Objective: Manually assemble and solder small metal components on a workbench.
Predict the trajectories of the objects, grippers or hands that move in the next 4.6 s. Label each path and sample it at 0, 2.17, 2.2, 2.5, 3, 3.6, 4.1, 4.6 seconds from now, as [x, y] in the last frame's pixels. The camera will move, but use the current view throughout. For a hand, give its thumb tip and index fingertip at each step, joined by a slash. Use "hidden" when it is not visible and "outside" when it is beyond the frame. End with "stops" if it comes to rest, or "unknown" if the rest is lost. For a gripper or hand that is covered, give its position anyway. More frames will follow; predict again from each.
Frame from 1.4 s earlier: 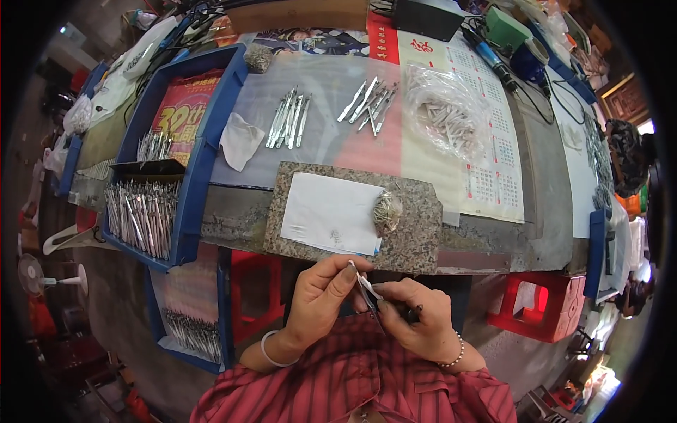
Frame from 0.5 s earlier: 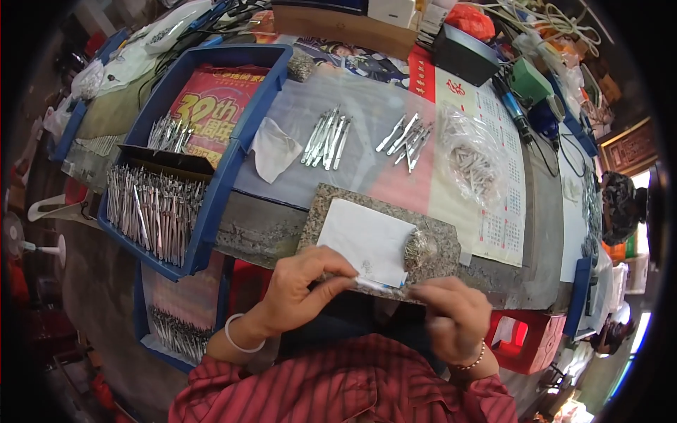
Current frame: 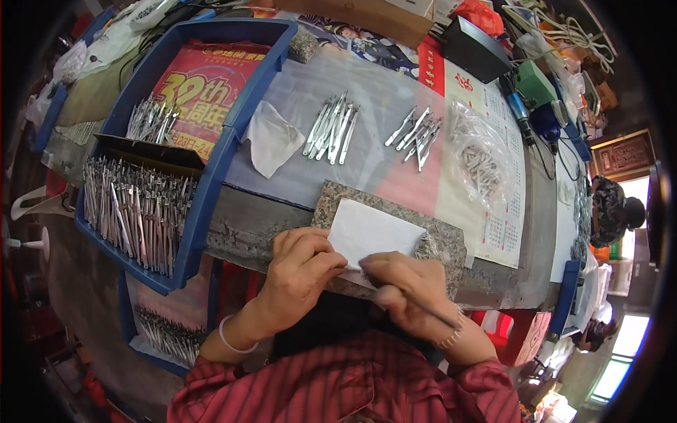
small dark hammer with thin handle: [418, 302] [460, 271] [468, 272] [504, 266] [488, 282] [485, 296] [449, 303] [442, 295]
slim silver metal handle: [355, 270] [359, 268] [360, 268] [364, 267] [311, 121] [309, 115] stops
slim silver metal handle: [400, 127] [400, 127] [400, 127] [400, 127] [400, 127] [400, 127] [400, 127] [401, 161]
left hand: [336, 270]/[338, 263] [324, 264]/[325, 258] [324, 264]/[325, 258] [322, 262]/[323, 258] [296, 138]/[291, 136] [315, 132]/[309, 129] [377, 131]/[371, 127] [387, 133]/[380, 129]
right hand: [385, 305]/[385, 283] [428, 268]/[405, 274] [445, 266]/[413, 275] [498, 260]/[454, 269] [474, 283]/[461, 289] [471, 300]/[468, 298] [433, 310]/[431, 305] [426, 305]/[421, 301]

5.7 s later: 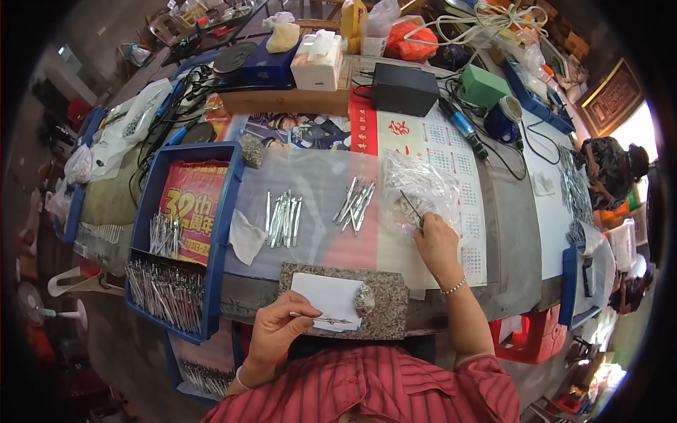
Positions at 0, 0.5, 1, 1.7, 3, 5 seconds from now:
small dark hammer with thin handle: [417, 214] [412, 270] [399, 277] [419, 309] [354, 350] [394, 265]
slim silver metal handle: [319, 318] [346, 289] [353, 318] [354, 332] [335, 328] [328, 326]
short silver metal clip: hidden [378, 287] [362, 301] [374, 309] [338, 331] hidden
left hand: [312, 322]/[317, 313] [347, 300]/[353, 289] [344, 298]/[351, 295] [342, 310]/[353, 303] [325, 317]/[336, 316] [319, 316]/[322, 313]
right hand: [420, 231]/[427, 227] [389, 293]/[391, 286] [367, 312]/[367, 292] [383, 322]/[379, 312] [348, 346]/[345, 332] [383, 290]/[388, 286]

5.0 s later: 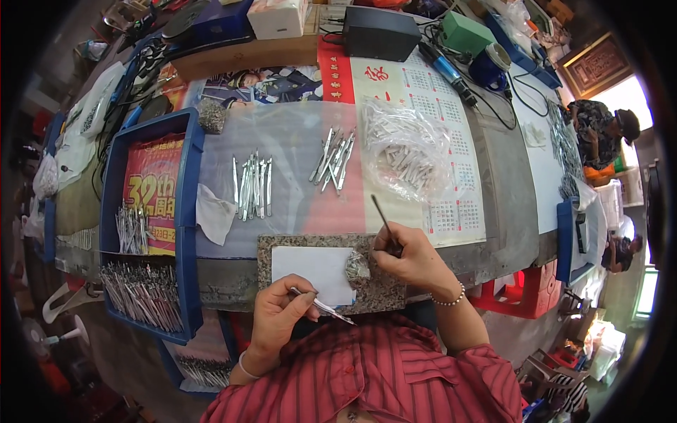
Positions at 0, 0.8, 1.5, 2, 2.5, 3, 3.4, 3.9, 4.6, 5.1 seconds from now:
small dark hammer with thin handle: [387, 227] [387, 229] [341, 230] [335, 242] [404, 206] [377, 265] [411, 248] [405, 245] outside outside
slim silver metal handle: [322, 306] [318, 297] [321, 297] [321, 298] [313, 291] [319, 296] [323, 294] [332, 299] stops
small clear bag of tiny metal parts: [358, 269] [358, 269] [358, 269] [358, 269] [358, 269] [362, 269] [385, 260] [375, 279] [373, 270] [373, 270]
left hand: [309, 295]/[312, 291] [302, 287]/[304, 285] [308, 288]/[310, 285] [307, 289]/[310, 285] [298, 282]/[300, 277] [303, 285]/[306, 281] [309, 284]/[312, 281] [319, 288]/[325, 285] [326, 290]/[327, 289] [326, 288]/[328, 288]
right hand: [378, 257]/[383, 252] [373, 256]/[368, 250] [365, 247]/[352, 238] [363, 254]/[351, 242] [395, 238]/[392, 233] [376, 284]/[364, 272] [397, 279]/[388, 270] [396, 275]/[386, 260] [239, 17]/[241, 15] outside

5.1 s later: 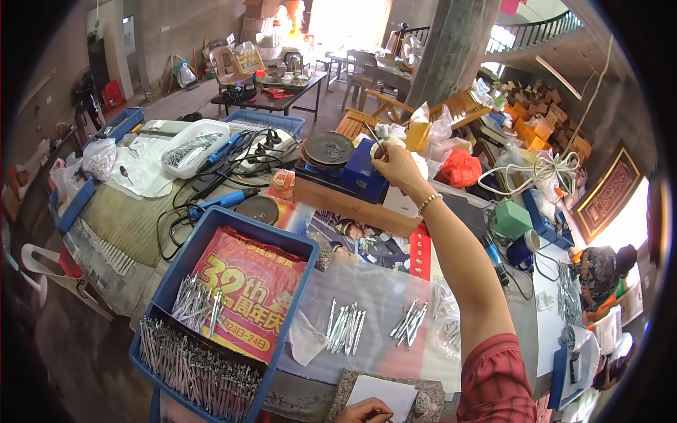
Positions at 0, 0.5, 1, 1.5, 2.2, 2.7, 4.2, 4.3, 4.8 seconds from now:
small dark hammer with thin handle: [378, 144] [443, 293] [412, 414] [421, 421] outside outside outside [387, 418] [400, 410]
slim silver metal handle: [386, 422] [383, 422] [381, 422] outside outside outside hidden [355, 409] [358, 410]
left hand: [387, 415]/[389, 415] [379, 413]/[382, 413] [373, 415]/[376, 411] [391, 420]/[399, 418] [394, 419]/[402, 414] outside [345, 412]/[351, 408] stops
right hand: [379, 161]/[382, 161] [428, 313]/[429, 313] outside/[404, 421] outside outside outside outside/[377, 416] [363, 417]/[369, 410] [376, 412]/[373, 405]

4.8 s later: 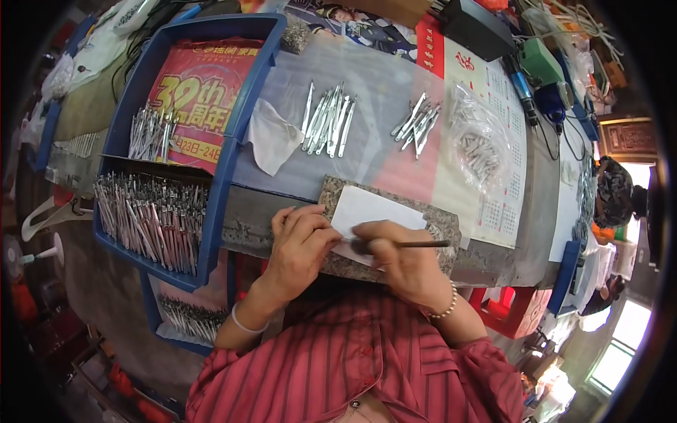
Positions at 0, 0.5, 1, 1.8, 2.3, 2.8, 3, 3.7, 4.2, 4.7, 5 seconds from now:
small dark hammer with thin handle: [402, 245] [424, 252] [491, 271] [480, 262] [473, 257] [473, 256] [474, 255] [475, 253] [454, 250] [461, 253] [463, 251]
slim silver metal handle: [347, 241] [356, 241] [366, 242] [310, 121] [316, 122] hidden hidden hidden hidden hidden hidden
white wiping cloth: [273, 136] [273, 136] [273, 136] [273, 136] [273, 136] [273, 136] [273, 136] [256, 126] [282, 136] stops
left hand: [330, 242]/[334, 235] [329, 241]/[331, 236] [325, 241]/[329, 235] [293, 132]/[288, 132] [301, 154]/[298, 142] [307, 113]/[303, 96] [298, 114]/[296, 97] [260, 164]/[261, 148] [369, 229]/[378, 207] [541, 386]/[555, 368] [489, 379]/[515, 386]
right hand: [367, 245]/[364, 232] [394, 255]/[389, 246] [479, 267]/[444, 272] [457, 264]/[455, 261] [452, 256]/[448, 256] [454, 254]/[448, 257] [454, 254]/[449, 257] [457, 252]/[450, 255] [438, 252]/[431, 252] [444, 253]/[438, 253] [445, 251]/[441, 251]

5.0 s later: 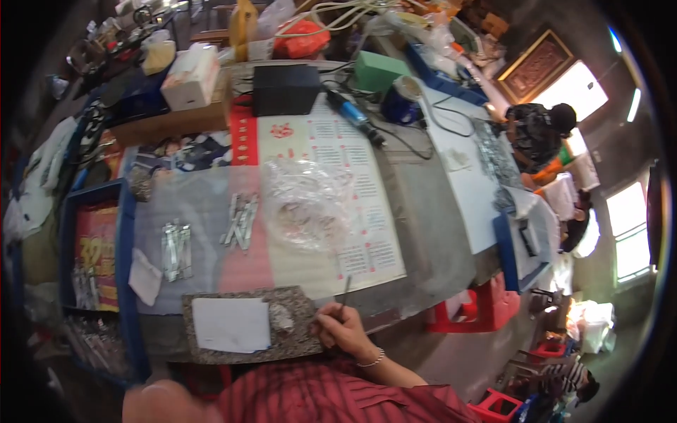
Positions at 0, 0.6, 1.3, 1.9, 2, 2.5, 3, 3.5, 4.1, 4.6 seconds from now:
small dark hammer with thin handle: [342, 308] [348, 306] [347, 309] [344, 308] [342, 309] [358, 278] [311, 217] [294, 222] [300, 203] [324, 199]
slim silver metal handle: [226, 220] [226, 220] [226, 215] [207, 281] [208, 290] [208, 320] [197, 325] [202, 335] [215, 345] [214, 358]
left hand: outside [228, 222]/[223, 204] [221, 223]/[211, 194] [208, 287]/[184, 249] [208, 301]/[187, 265] [207, 328]/[194, 307] [202, 338]/[192, 329] [198, 344]/[188, 336] [197, 344]/[181, 322] [197, 339]/[182, 320]
right hand: [322, 316]/[318, 316] [326, 315]/[321, 318] [325, 318]/[320, 319] [322, 318]/[318, 319] [321, 318]/[317, 320] [335, 290]/[334, 289] [315, 234]/[314, 228] [314, 228]/[312, 223] [297, 220]/[301, 212] [310, 223]/[309, 218]

